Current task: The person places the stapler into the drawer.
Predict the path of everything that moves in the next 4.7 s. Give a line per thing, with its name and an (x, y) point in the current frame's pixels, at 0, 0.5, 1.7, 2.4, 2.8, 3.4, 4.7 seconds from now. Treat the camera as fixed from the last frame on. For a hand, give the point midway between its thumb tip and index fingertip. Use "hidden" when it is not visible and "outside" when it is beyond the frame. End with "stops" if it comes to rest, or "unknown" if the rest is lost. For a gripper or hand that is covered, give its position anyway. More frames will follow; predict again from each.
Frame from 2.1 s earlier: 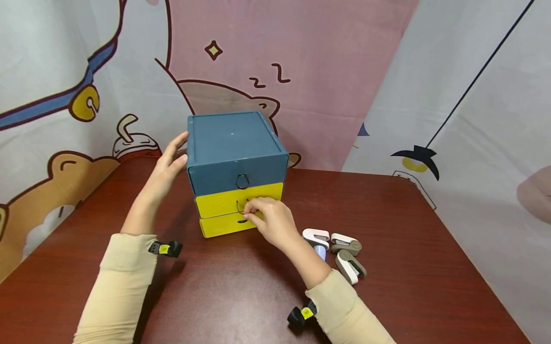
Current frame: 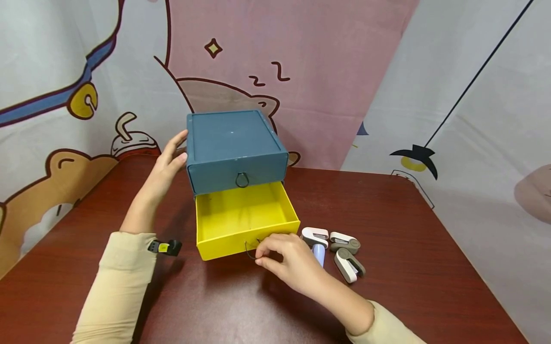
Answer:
pale pink stapler: (315, 235) (315, 235) (315, 235) (315, 235) (314, 235) (318, 231) (300, 198)
right hand: (263, 261) (270, 259) (328, 231) (328, 235) (327, 238) (329, 232) (316, 199)

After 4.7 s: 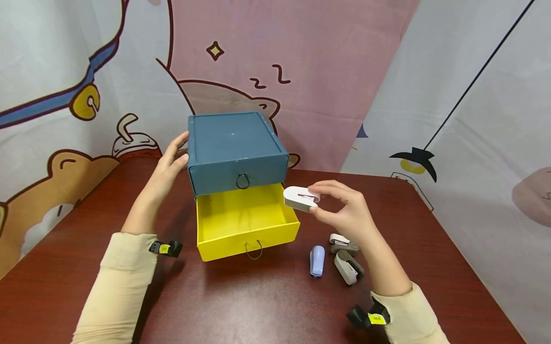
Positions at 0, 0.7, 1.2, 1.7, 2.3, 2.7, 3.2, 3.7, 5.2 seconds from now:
pale pink stapler: (300, 199) (265, 201) (270, 208) (278, 217) stops
gray and white stapler: (343, 244) (343, 244) (343, 244) (343, 244) (343, 244) (343, 244) (343, 244) (345, 244) (340, 219)
right hand: (316, 200) (279, 203) (276, 208) (290, 203) (326, 214) (346, 224) (354, 238) (353, 243) (348, 221)

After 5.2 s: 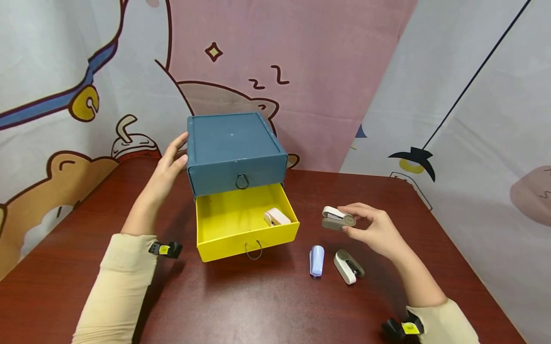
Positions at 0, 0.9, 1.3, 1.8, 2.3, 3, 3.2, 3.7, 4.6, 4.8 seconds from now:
gray and white stapler: (338, 219) (299, 202) (276, 206) (260, 208) (255, 211) (254, 225) stops
right hand: (347, 221) (307, 204) (286, 207) (269, 210) (265, 212) (282, 212) (293, 217) (310, 231) (321, 254) (321, 258)

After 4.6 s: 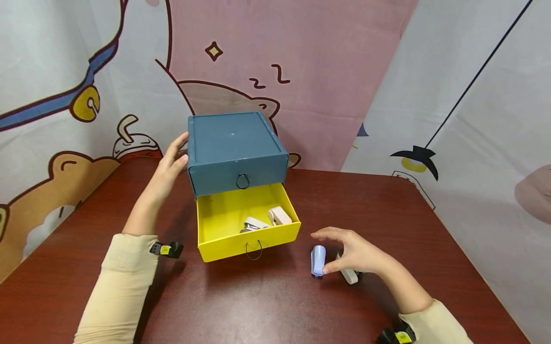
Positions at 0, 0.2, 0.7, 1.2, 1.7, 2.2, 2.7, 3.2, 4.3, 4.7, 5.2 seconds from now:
light blue stapler: (318, 261) (318, 261) (318, 260) (319, 260) (322, 251) (328, 235) (312, 219) (279, 214) (233, 213) (231, 214) (213, 229)
right hand: (323, 254) (322, 258) (319, 260) (320, 261) (323, 250) (328, 235) (312, 219) (279, 214) (234, 213) stops

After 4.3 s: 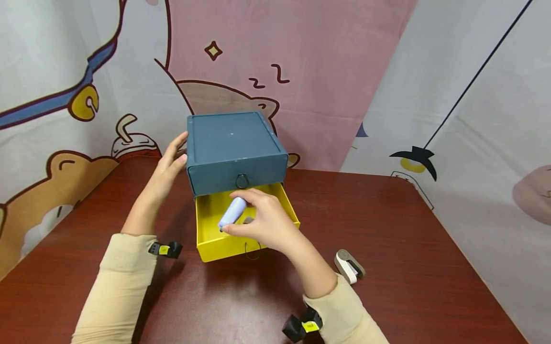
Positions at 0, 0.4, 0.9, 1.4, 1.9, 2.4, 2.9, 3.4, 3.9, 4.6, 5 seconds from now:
yellow drawer with loop handle: (246, 242) (246, 242) (246, 242) (246, 242) (246, 242) (248, 241) (247, 234) (242, 213) (239, 203) stops
light blue stapler: (232, 213) (230, 214) (212, 229) (212, 229) (212, 229) (212, 229) (212, 229) (212, 229) hidden hidden hidden
right hand: (233, 213) (232, 213) (232, 214) (248, 227) (257, 255) (260, 263) (258, 254) (252, 228) (248, 216) (251, 215) (258, 222)

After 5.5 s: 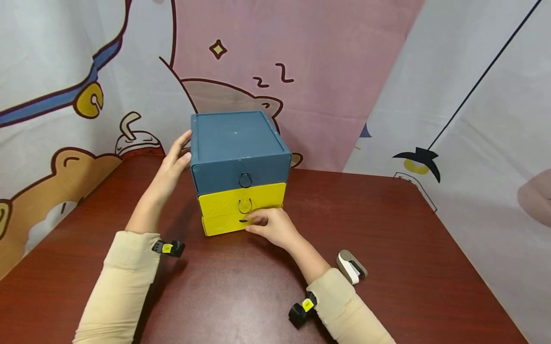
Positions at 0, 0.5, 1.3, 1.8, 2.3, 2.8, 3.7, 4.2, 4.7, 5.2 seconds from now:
yellow drawer with loop handle: (241, 222) (241, 221) (245, 239) (249, 252) stops
gray and white stapler: (352, 267) (352, 267) (352, 267) (352, 267) (352, 267) (352, 267) (352, 267) (352, 269) (347, 262) (329, 249)
right hand: (251, 226) (250, 233) (255, 257) (260, 270) (264, 270) (294, 265) (352, 263) (354, 269) (348, 262) (329, 249)

